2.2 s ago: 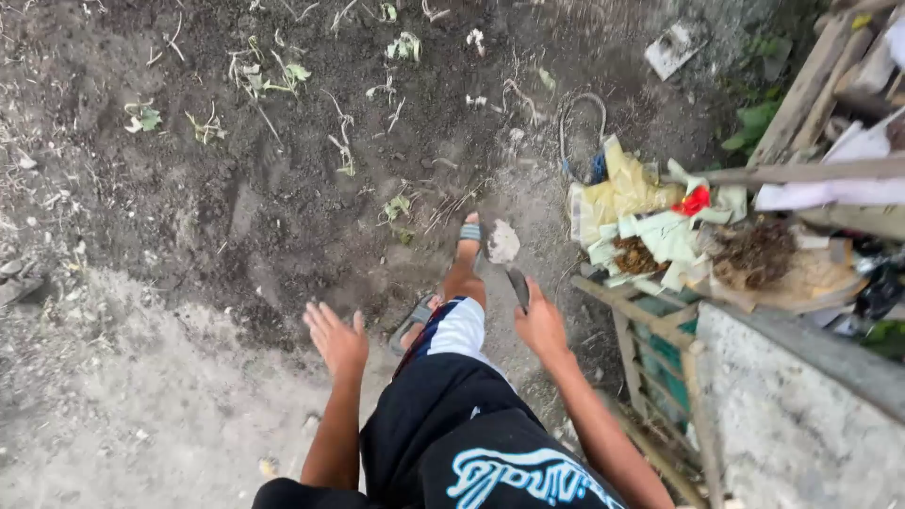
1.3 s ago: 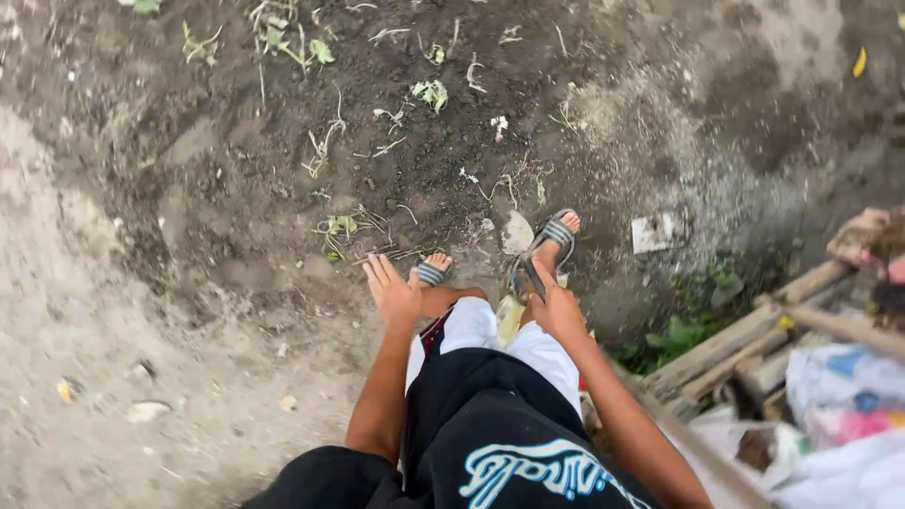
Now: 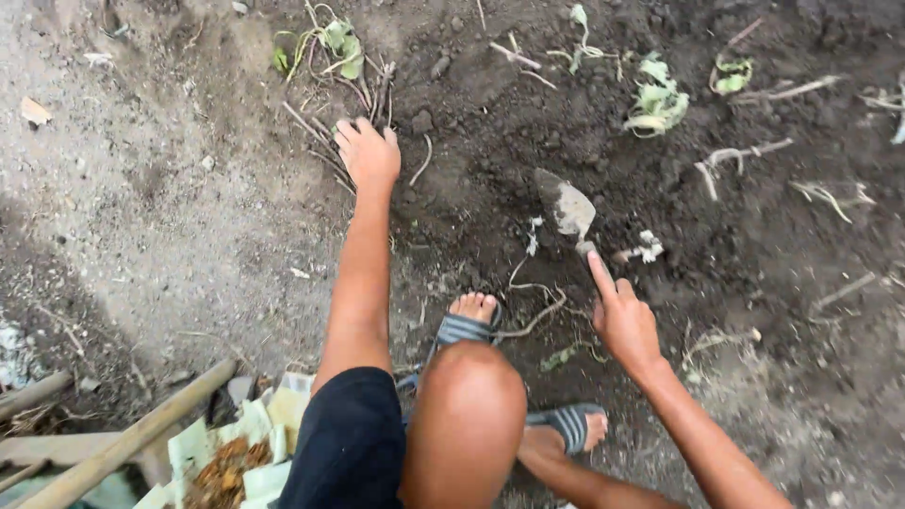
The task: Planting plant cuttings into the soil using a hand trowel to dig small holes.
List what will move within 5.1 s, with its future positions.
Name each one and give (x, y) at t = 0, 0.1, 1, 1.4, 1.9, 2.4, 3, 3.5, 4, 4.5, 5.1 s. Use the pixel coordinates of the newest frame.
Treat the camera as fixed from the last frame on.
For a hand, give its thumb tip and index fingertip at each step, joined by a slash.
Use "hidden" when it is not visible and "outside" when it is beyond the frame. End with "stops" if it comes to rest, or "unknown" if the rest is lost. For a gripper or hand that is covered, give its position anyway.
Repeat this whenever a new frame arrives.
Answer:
metal hand trowel: (577, 223) (572, 238) (627, 306) (623, 326) (622, 330) (615, 331) (614, 330) (619, 332) (728, 361) (765, 319) (783, 324)
vine cutting with broad green leaves: (337, 45) (337, 45) (526, 231) (521, 248) (514, 231) (542, 163) stops
bare purplish stem cuttings: hidden hidden hidden hidden hidden (481, 189) (481, 189) (484, 164) (574, 199) (596, 247) (608, 244)
left hand: (386, 131)/(360, 124) (364, 117)/(337, 97) (501, 232)/(501, 213) (526, 232)/(527, 219) (511, 223)/(509, 211) (452, 90)/(432, 91) (495, 164)/(494, 167) (463, 181)/(462, 159) (556, 197)/(542, 201) (592, 238)/(569, 248) (593, 238)/(582, 255)
right hand: (605, 300)/(593, 254) (606, 313)/(590, 268) (659, 374)/(652, 331) (656, 389)/(647, 349) (649, 392)/(640, 350) (642, 392)/(633, 352) (642, 390)/(635, 348) (647, 394)/(640, 353) (740, 432)/(728, 379) (781, 394)/(761, 331) (804, 397)/(779, 338)

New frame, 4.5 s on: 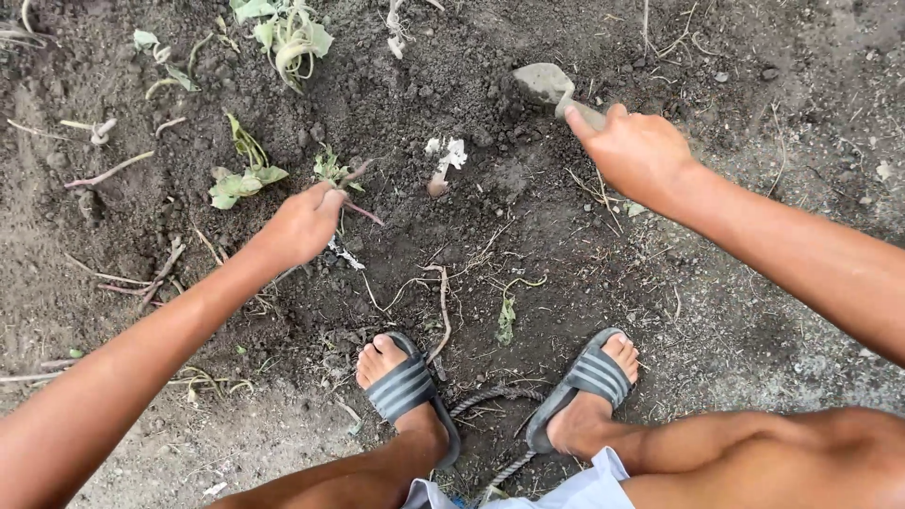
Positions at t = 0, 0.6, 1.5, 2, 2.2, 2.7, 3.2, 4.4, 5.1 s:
metal hand trowel: (554, 93) (577, 78) (563, 100) (570, 78) (557, 90) (609, 93) (569, 112) (575, 110) (614, 98)
bare purplish stem cuttings: (353, 194) (353, 181) (385, 159) (374, 134) (421, 131) (485, 66) (513, 52) (525, 77) (528, 67)
left hand: (340, 189)/(342, 216) (335, 191)/(356, 211) (381, 184)/(382, 202) (399, 161)/(404, 168) (436, 171)/(431, 166) (497, 74)/(492, 75) (514, 65)/(502, 75) (505, 81)/(506, 77) (524, 99)/(518, 36)
right hand: (639, 145)/(567, 107) (661, 125)/(592, 94) (647, 149)/(584, 122) (644, 127)/(582, 98) (608, 140)/(574, 118) (707, 137)/(634, 107) (641, 178)/(578, 141) (653, 161)/(604, 134) (665, 166)/(631, 124)

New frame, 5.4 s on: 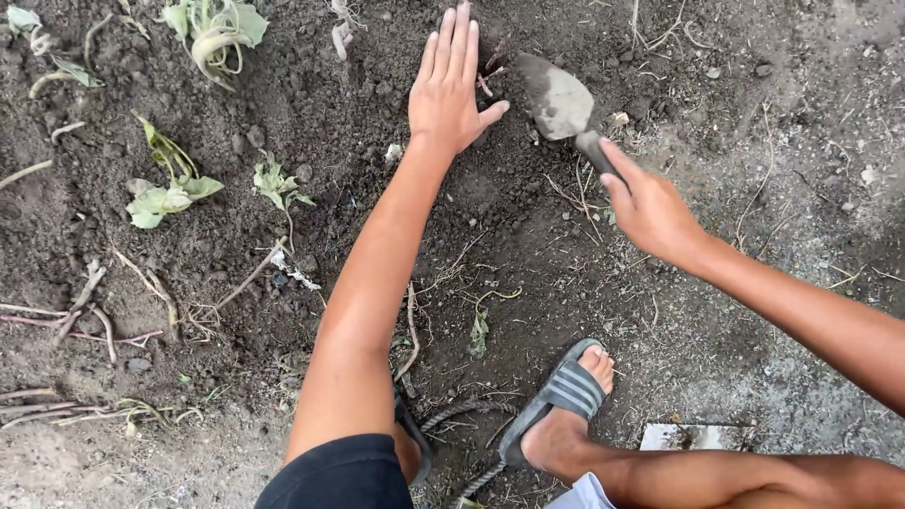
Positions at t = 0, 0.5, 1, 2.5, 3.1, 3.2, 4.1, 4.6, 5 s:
metal hand trowel: (570, 113) (571, 98) (541, 97) (526, 166) (543, 115) (538, 105) (470, 222) (446, 264) (445, 249)
thin sprig with small pale leaves: (277, 185) (277, 185) (277, 185) (277, 185) (277, 185) (277, 185) (268, 180) (147, 255) (69, 300)
left hand: (512, 102)/(474, 21) (505, 96)/(492, 47) (511, 105)/(457, 21) (457, 122)/(471, 69) (511, 97)/(455, 41) (507, 97)/(464, 39) (314, 200)/(286, 193) (87, 260)/(108, 251) (91, 248)/(69, 252)
right hand: (608, 182)/(599, 139) (625, 181)/(606, 126) (616, 173)/(586, 118) (599, 214)/(568, 180) (600, 189)/(584, 135) (589, 188)/(576, 135) (564, 266)/(537, 225) (523, 301)/(482, 262) (525, 286)/(499, 248)

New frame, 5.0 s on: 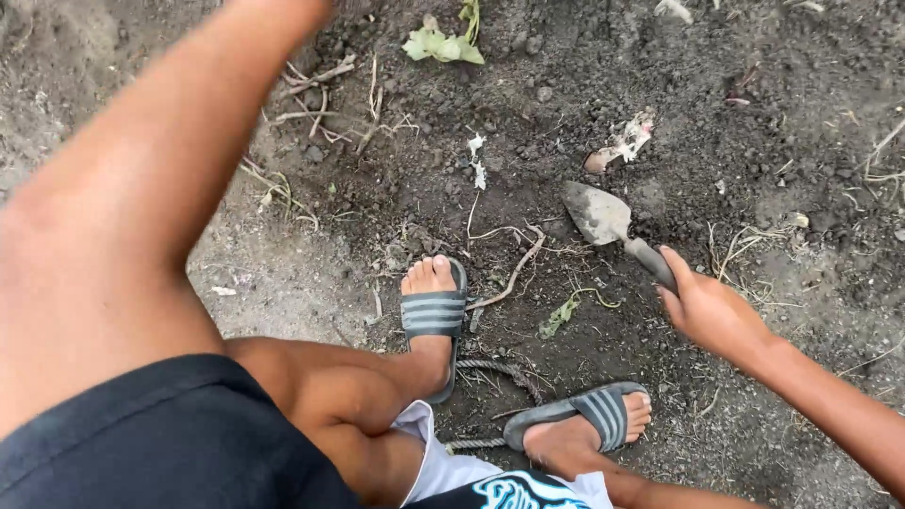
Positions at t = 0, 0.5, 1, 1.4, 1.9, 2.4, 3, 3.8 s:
metal hand trowel: (609, 222) (611, 223) (609, 227) (606, 230) (604, 225) (600, 225) (598, 228) (597, 250)
vine cutting with broad green leaves: (447, 40) (437, 82) (376, 40) (376, 39) (307, 12) (345, 49) (341, 37) (325, 26)
thin sprig with small pale leaves: (332, 71) (245, 65) stops
left hand: (362, 48)/(342, 42) (432, 85)/(407, 79) unknown
right hand: (662, 289)/(656, 247) (661, 288)/(652, 244) (660, 291)/(646, 247) (646, 304)/(641, 260) (655, 295)/(639, 252) (644, 297)/(634, 256) (633, 301)/(637, 245) (650, 324)/(639, 270)

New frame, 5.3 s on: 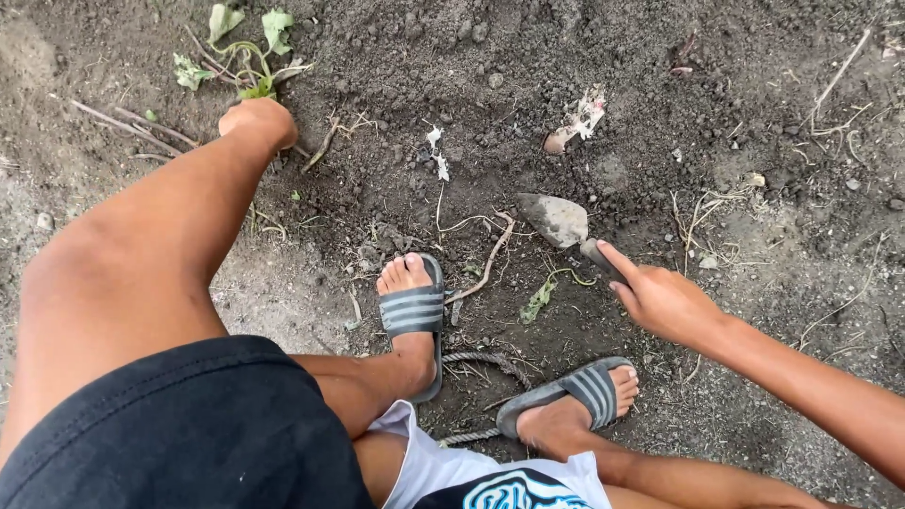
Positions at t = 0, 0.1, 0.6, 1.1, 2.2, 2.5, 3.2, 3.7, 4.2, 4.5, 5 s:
metal hand trowel: (567, 226) (569, 224) (639, 94) (616, 99) (636, 63) (613, 75) (610, 64) (603, 93) (586, 107) (622, 49) (597, 99)
vine cutting with broad green leaves: (252, 57) (257, 53) (317, 11) outside outside outside outside outside outside outside outside
left hand: (281, 126)/(265, 135) (279, 120)/(264, 127) outside/(275, 15) outside outside outside outside/(369, 9) outside/(402, 12) (381, 9)/(395, 30) outside/(391, 10) outside/(398, 2)
right hand: (618, 292)/(602, 251) (617, 289)/(602, 249) (692, 187)/(667, 129) (693, 173)/(629, 123) (706, 124)/(651, 91) (627, 131)/(614, 102) (652, 129)/(621, 78) (676, 155)/(612, 112) (664, 166)/(602, 128) (712, 104)/(641, 73) (658, 161)/(606, 120)

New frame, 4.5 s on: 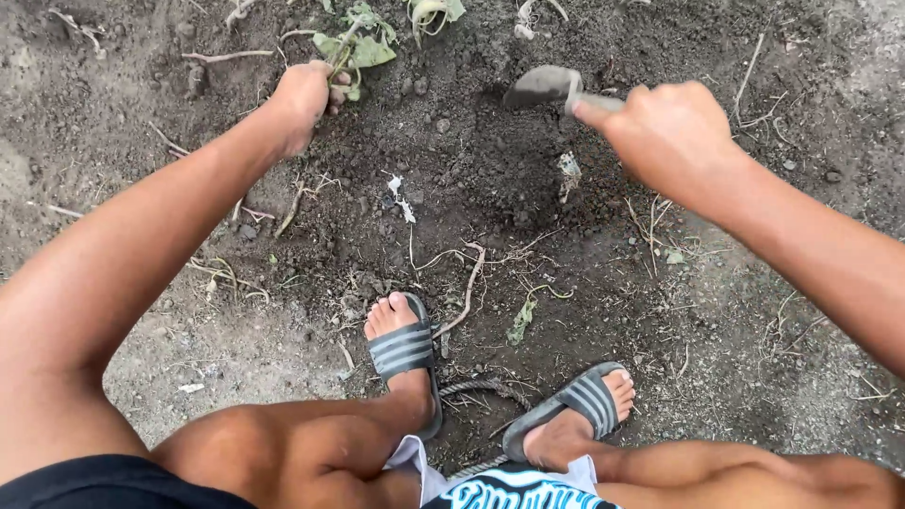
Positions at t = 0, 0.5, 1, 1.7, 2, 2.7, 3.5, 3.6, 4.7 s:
metal hand trowel: (560, 88) (548, 131) (545, 114) (552, 92) (537, 135) (552, 110) (543, 99) (545, 115) (565, 93)
vine cutting with broad green leaves: (355, 49) (365, 43) (341, 60) (384, 67) (403, 71) (413, 50) (383, 82) (398, 69) (348, 55)
left hand: (324, 71)/(349, 80) (343, 60)/(354, 73) (315, 86)/(338, 93) (373, 93)/(392, 102) (381, 82)/(393, 92) (389, 65)/(404, 76) (361, 88)/(380, 101) (381, 94)/(402, 97) (377, 91)/(378, 80)
right hand: (647, 125)/(581, 105) (614, 178)/(560, 148) (603, 166)/(562, 141) (591, 143)/(562, 111) (584, 177)/(549, 141) (596, 156)/(560, 129) (607, 150)/(565, 121) (594, 178)/(560, 145) (629, 151)/(590, 126)

